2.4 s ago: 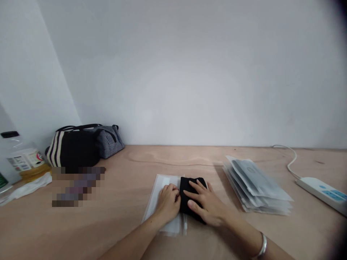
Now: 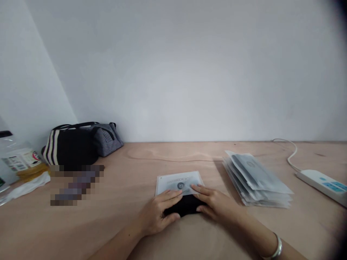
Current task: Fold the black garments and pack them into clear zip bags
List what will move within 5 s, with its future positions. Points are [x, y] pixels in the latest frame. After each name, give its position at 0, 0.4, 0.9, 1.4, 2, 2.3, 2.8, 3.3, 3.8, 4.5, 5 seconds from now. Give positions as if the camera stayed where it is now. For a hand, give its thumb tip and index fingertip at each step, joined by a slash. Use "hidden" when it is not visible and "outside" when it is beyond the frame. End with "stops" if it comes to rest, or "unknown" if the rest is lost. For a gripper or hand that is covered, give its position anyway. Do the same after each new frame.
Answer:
black garment: [183, 201] [183, 201] [183, 197] [182, 193] [183, 190] [180, 191] [184, 193] [181, 191] [179, 185] [250, 165] [251, 166]
clear zip bag with logo: [179, 188] [179, 189] [179, 192] [181, 192] [183, 190] [180, 190] [184, 192] [181, 191] [179, 185] [250, 165] [251, 166]
left hand: [178, 217]/[185, 197] [173, 204]/[184, 198] [171, 207]/[185, 202] [172, 204]/[178, 202] [154, 206]/[159, 209] [155, 205]/[157, 210] [176, 200]/[181, 182] [172, 183]/[177, 178] [158, 173]/[163, 174] [168, 180]/[171, 181] unknown
right hand: [200, 211]/[190, 195] [200, 203]/[189, 196] [201, 205]/[192, 201] [204, 199]/[198, 195] [157, 210]/[158, 209] [192, 209]/[194, 213] [190, 204]/[184, 182] [185, 217]/[178, 183] [184, 197]/[175, 188] [229, 164]/[231, 163] [187, 200]/[187, 184]

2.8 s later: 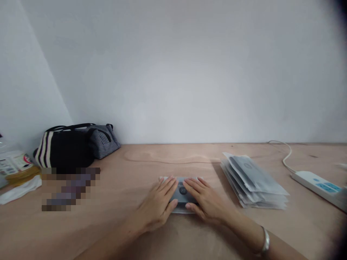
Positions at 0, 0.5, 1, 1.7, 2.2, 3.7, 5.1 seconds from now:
black garment: [182, 196] [179, 194] [177, 188] [247, 167] [248, 168] [214, 161] [153, 207]
clear zip bag with logo: [182, 195] [179, 194] [177, 188] [247, 167] [248, 168] [214, 161] hidden
left hand: [174, 203]/[179, 185] [170, 186]/[175, 180] [156, 176]/[161, 176] [166, 182]/[169, 184] unknown
right hand: [188, 207]/[182, 185] [183, 220]/[176, 186] [182, 199]/[173, 191] [227, 166]/[228, 165] [185, 203]/[185, 186] [210, 170]/[207, 171] [174, 173]/[173, 177]

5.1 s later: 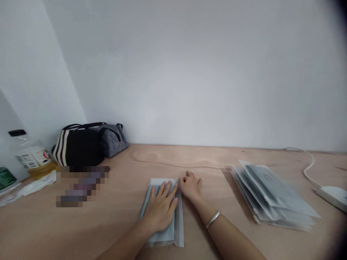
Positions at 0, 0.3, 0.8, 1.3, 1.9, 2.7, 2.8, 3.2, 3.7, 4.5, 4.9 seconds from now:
black garment: [160, 212] [160, 212] [160, 212] [161, 210] [210, 196] [212, 184] [213, 184] [212, 182] [201, 183] [192, 183] [189, 183]
clear zip bag with logo: hidden [163, 212] [162, 210] [162, 210] [162, 211] [119, 205] stops
right hand: [182, 177]/[181, 181] [181, 191]/[179, 193] [184, 223]/[182, 227] [172, 196]/[172, 187] [213, 187]/[215, 176] [209, 183]/[212, 174] [216, 182]/[221, 177] [218, 178]/[214, 167] [208, 179]/[206, 173] [203, 183]/[204, 173] [199, 186]/[198, 175]

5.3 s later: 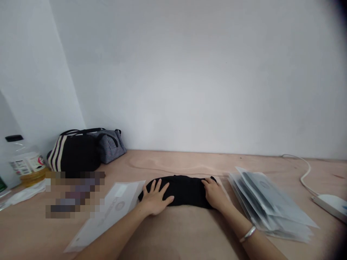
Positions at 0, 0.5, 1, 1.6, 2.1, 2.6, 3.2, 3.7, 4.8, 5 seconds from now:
black garment: [183, 191] [184, 190] [184, 192] [189, 224] [188, 219] stops
clear zip bag with logo: [273, 196] [273, 196] [273, 196] [273, 196] [273, 196] [270, 195] [196, 173] [165, 221] [162, 222] [161, 222]
black garment: hidden hidden hidden hidden hidden hidden [196, 174] [166, 221] [161, 221] [161, 221]
left hand: [173, 194]/[168, 183] [165, 180]/[163, 175] [163, 178]/[165, 177] [166, 219]/[170, 210] unknown
right hand: [206, 188]/[201, 180] [212, 181]/[206, 179] [214, 179]/[210, 176] [217, 222]/[217, 222] [196, 220]/[195, 199] [246, 180]/[244, 177] [213, 186]/[201, 179] [194, 207]/[190, 204] [184, 188]/[184, 195] [176, 188]/[177, 189]

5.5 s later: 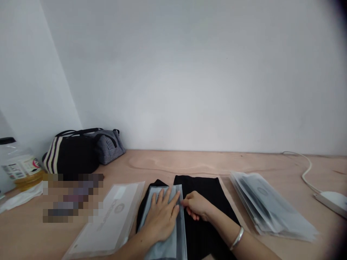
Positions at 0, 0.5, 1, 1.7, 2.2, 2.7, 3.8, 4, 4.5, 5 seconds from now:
clear zip bag with logo: [164, 222] [164, 223] [163, 223] [161, 224] [161, 224] [164, 224] [163, 224] [163, 226] [107, 225] [100, 227]
black garment: [164, 222] [164, 222] [164, 222] [164, 222] [164, 222] [166, 223] [210, 193] stops
left hand: [179, 207]/[180, 192] [181, 208]/[181, 194] [182, 209]/[181, 193] outside/[182, 252] outside [166, 220]/[170, 203] [161, 219]/[164, 205] [152, 213]/[158, 200] [106, 209]/[108, 203] [153, 202]/[149, 186]
right hand: [182, 203]/[184, 208] [182, 211]/[184, 218] [186, 249]/[187, 253] [186, 257]/outside [187, 256]/outside [186, 214]/[183, 213] [208, 184]/[213, 177] [200, 200]/[200, 186] stops

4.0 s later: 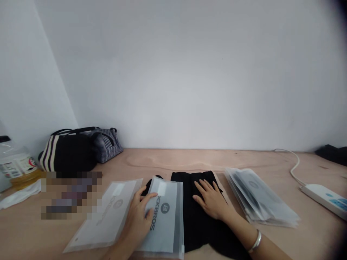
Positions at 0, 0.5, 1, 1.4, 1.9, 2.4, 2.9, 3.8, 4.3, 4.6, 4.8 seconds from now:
clear zip bag with logo: [161, 218] [107, 220] [100, 221] stops
black garment: [205, 188] [206, 187] [206, 187] [206, 187] [206, 185] [194, 185] [197, 184] [182, 186] [185, 186] stops
left hand: [150, 207]/[156, 195] [105, 205]/[107, 200] [151, 197]/[147, 182] [162, 203]/[155, 186] [170, 221]/[166, 199] unknown
right hand: [196, 194]/[196, 181] [195, 196]/[195, 183] [196, 196]/[195, 183] [200, 194]/[199, 182] [213, 187]/[216, 179] [196, 178]/[193, 175] [201, 191]/[199, 181] [216, 200]/[201, 192] [212, 179]/[204, 176] [210, 174]/[205, 173] [211, 174]/[208, 174]

